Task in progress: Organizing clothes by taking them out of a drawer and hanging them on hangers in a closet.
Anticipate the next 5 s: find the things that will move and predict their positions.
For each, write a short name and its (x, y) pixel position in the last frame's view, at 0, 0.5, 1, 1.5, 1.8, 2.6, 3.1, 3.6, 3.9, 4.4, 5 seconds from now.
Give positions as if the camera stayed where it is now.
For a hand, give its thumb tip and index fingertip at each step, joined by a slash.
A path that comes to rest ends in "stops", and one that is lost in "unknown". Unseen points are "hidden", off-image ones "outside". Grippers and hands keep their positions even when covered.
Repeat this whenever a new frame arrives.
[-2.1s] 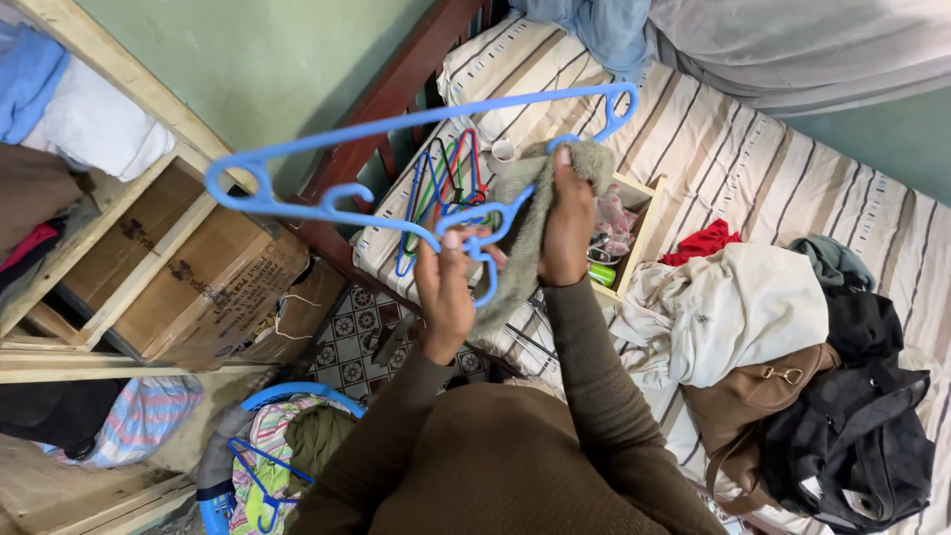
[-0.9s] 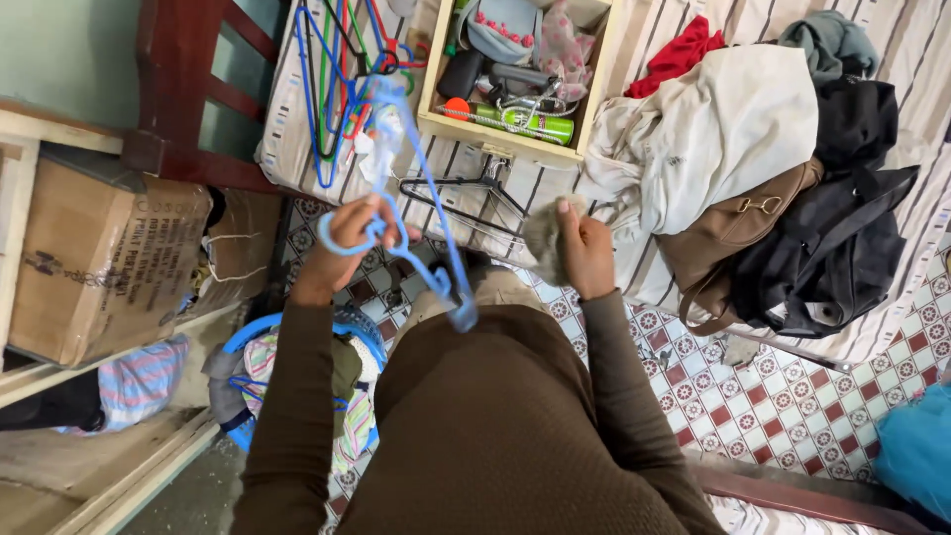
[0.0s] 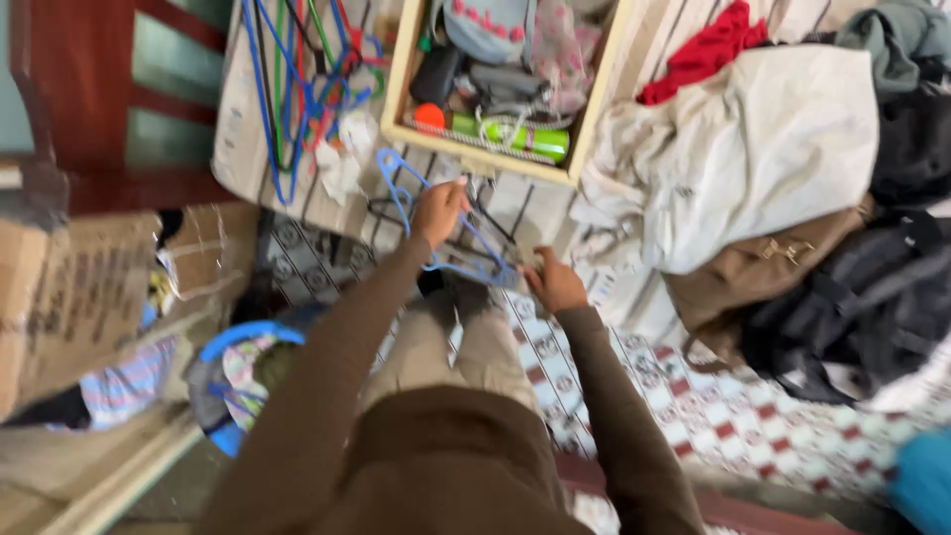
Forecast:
light blue plastic hanger: (443, 230) (423, 205) (423, 217) (440, 236) (456, 208) (484, 223) stops
olive cleaning cloth: (532, 270) (505, 191) (484, 172) (583, 205) (623, 220) (469, 277) (454, 266) (288, 192) (265, 322) (369, 167) (354, 293)
dark blue plastic hanger: (290, 104) (290, 104) (290, 104) (290, 104) (290, 104) (305, 89) (264, 83) (276, 227) (253, 286) (131, 467) (60, 336)
left hand: (457, 183)/(458, 204) (397, 203)/(385, 203) (398, 219)/(398, 211) (417, 229)/(423, 214) (445, 200)/(435, 189) (324, 164)/(305, 150) (243, 156)/(236, 147) (129, 388)/(151, 352) (222, 496)/(210, 442) outside outside
right hand: (525, 264)/(538, 245) (512, 156)/(509, 154) (507, 144)/(493, 142) (571, 163)/(561, 159) (631, 200)/(637, 197) (514, 270)/(486, 248) (493, 252)/(457, 233) (315, 253)/(290, 217) (282, 314)/(255, 298) (307, 184)/(311, 93) (371, 292)/(344, 265)

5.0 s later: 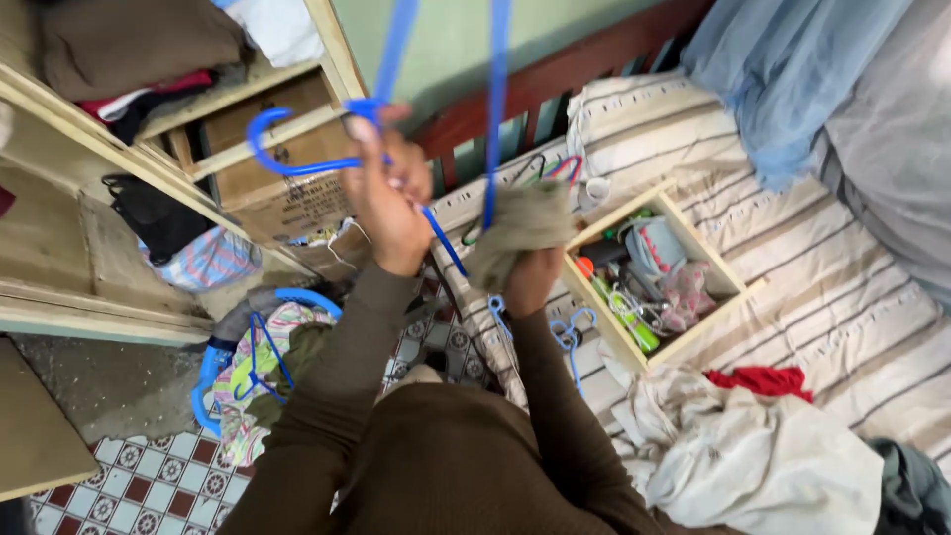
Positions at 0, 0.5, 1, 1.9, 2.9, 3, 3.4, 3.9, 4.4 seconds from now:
olive cleaning cloth: (520, 230) (493, 309) (632, 429) (615, 385) (506, 282) (503, 269) (479, 289) (470, 259) (441, 226)
dark blue plastic hanger: (438, 126) (488, 191) (490, 319) (539, 333) (568, 357) stops
left hand: (361, 134)/(410, 125) (457, 206)/(471, 218) (529, 311)/(525, 303) (583, 324)/(589, 321) (446, 252)/(467, 251) (443, 253)/(461, 248) (421, 294)/(426, 285) (382, 265)/(403, 252) (376, 252)/(384, 223)
right hand: (529, 236)/(532, 213) (488, 318)/(496, 291) (637, 429)/(636, 415) (623, 374)/(632, 373) (568, 250)/(548, 251) (563, 254)/(543, 252) (536, 248)/(528, 247) (517, 239)/(518, 224) (497, 230)/(501, 204)

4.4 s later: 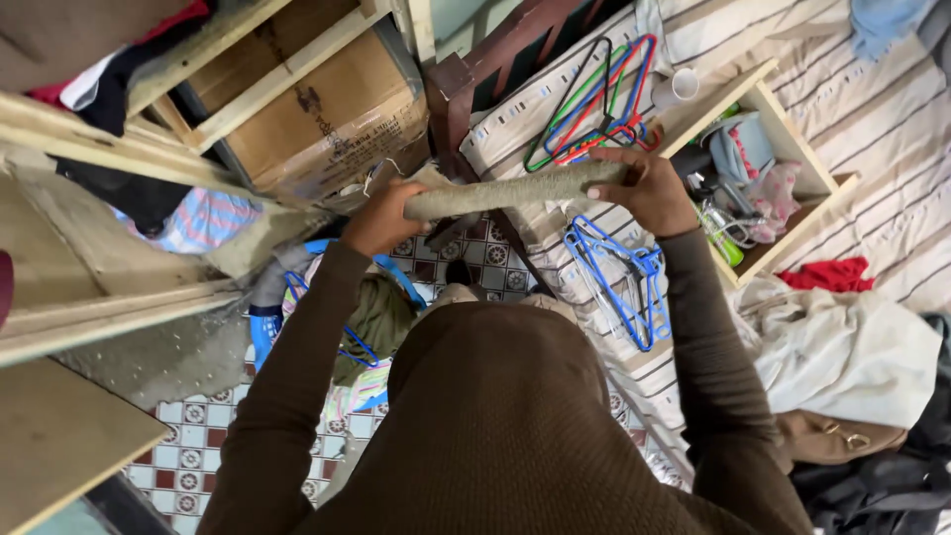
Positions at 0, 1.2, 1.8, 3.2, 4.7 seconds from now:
olive cleaning cloth: (513, 190) (519, 135) (563, 61) (594, 5) hidden
left hand: (428, 229)/(431, 189) (514, 129)/(510, 118) outside (569, 40)/outside (70, 256)/(32, 236)
right hand: (594, 196)/(593, 157) (524, 174)/(523, 145) (607, 53)/(589, 52) (599, 57)/(594, 57) (277, 213)/(249, 198)

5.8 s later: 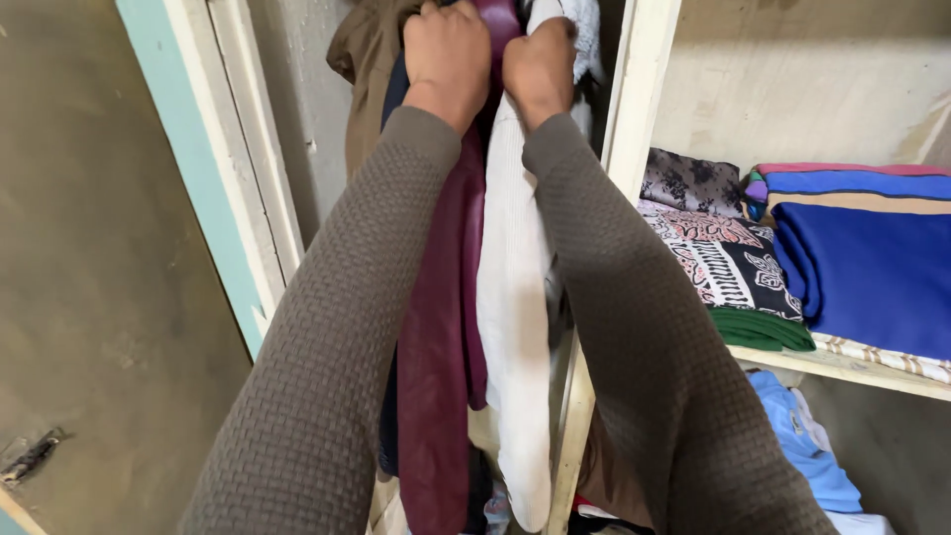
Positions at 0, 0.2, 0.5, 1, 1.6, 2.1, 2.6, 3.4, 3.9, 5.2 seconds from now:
beige jacket on green hanger: (520, 282) (515, 285) (509, 287) (511, 274) (500, 277) (500, 277) (500, 277) (570, 276) (603, 274) hidden
maroon leather jacket on black hanger: (443, 312) (436, 322) (435, 322) (436, 293) (437, 315) (437, 315) (437, 315) (476, 280) (487, 283) (336, 391)
left hand: (465, 54)/(458, 28) (456, 65)/(448, 40) (444, 65)/(441, 43) (453, 79)/(443, 83) (406, 249)/(417, 193) (420, 269)/(408, 206) (460, 172)/(468, 120) (515, 129)/(530, 105) (524, 128)/(532, 111) unknown
right hand: (527, 49)/(570, 31) (530, 46)/(554, 34) (500, 28)/(553, 49) (511, 38)/(548, 31) (421, 237)/(438, 178) (444, 264)/(460, 212) (517, 125)/(548, 70) (652, 16)/(674, 37) outside outside

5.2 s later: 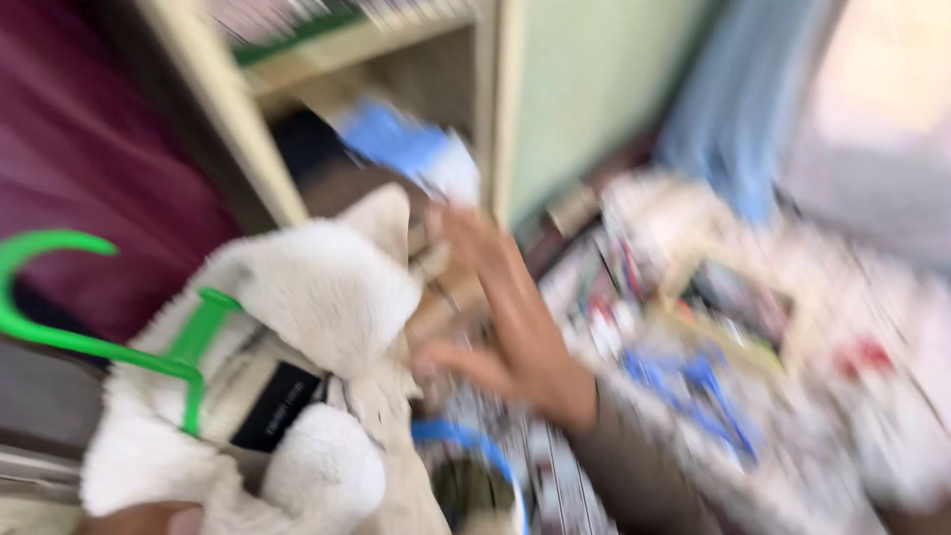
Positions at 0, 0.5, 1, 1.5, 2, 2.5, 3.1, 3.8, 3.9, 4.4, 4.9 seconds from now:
beige jacket on green hanger: hidden (520, 467) (696, 476) (784, 327) (758, 327) stops
maroon leather jacket on black hanger: (89, 193) (89, 193) (89, 193) (89, 193) (89, 193) (89, 193) (149, 183) (215, 169) (211, 162) (203, 104) (227, 284)
right hand: (418, 381)/(438, 273) (605, 416)/(630, 374) (774, 498)/(809, 488) (886, 260)/(937, 241) (668, 382)/(667, 360) (489, 401)/(475, 376) (140, 14)/outside outside outside outside (184, 339)/(191, 271)

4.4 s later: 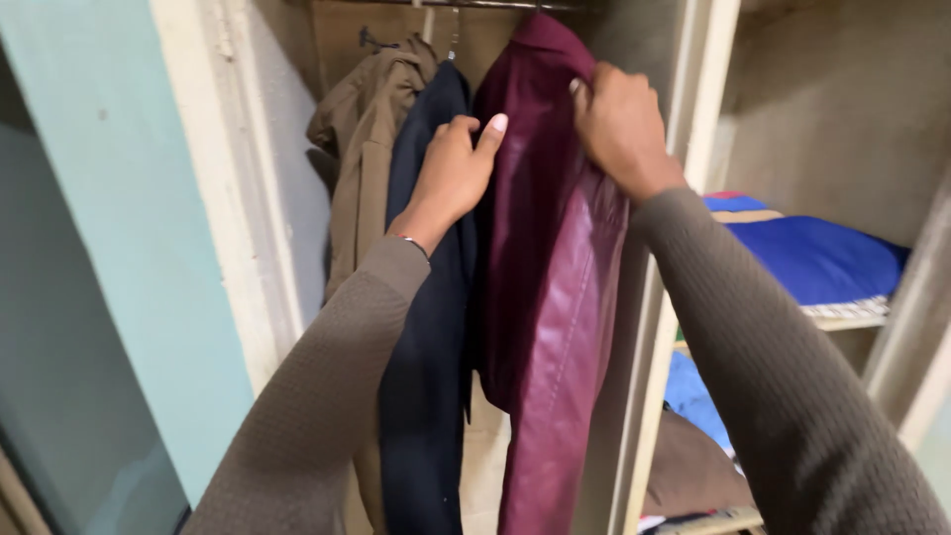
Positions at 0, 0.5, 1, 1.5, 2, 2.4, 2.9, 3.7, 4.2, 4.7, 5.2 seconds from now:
maroon leather jacket on black hanger: (553, 267) (525, 438) outside outside outside outside outside hidden hidden hidden hidden
navy jacket on wire hanger: (423, 327) (423, 327) (423, 327) (423, 327) (423, 327) (423, 327) (423, 327) (423, 327) (473, 298) (502, 261) (489, 306)
left hand: (503, 120)/(475, 122) (515, 381)/(518, 373) outside outside outside outside outside (468, 416)/(469, 350) (421, 121)/(421, 85) (430, 149)/(436, 139) (489, 133)/(495, 158)
right hand: (574, 81)/(594, 90) (487, 483)/(512, 423) outside outside unknown

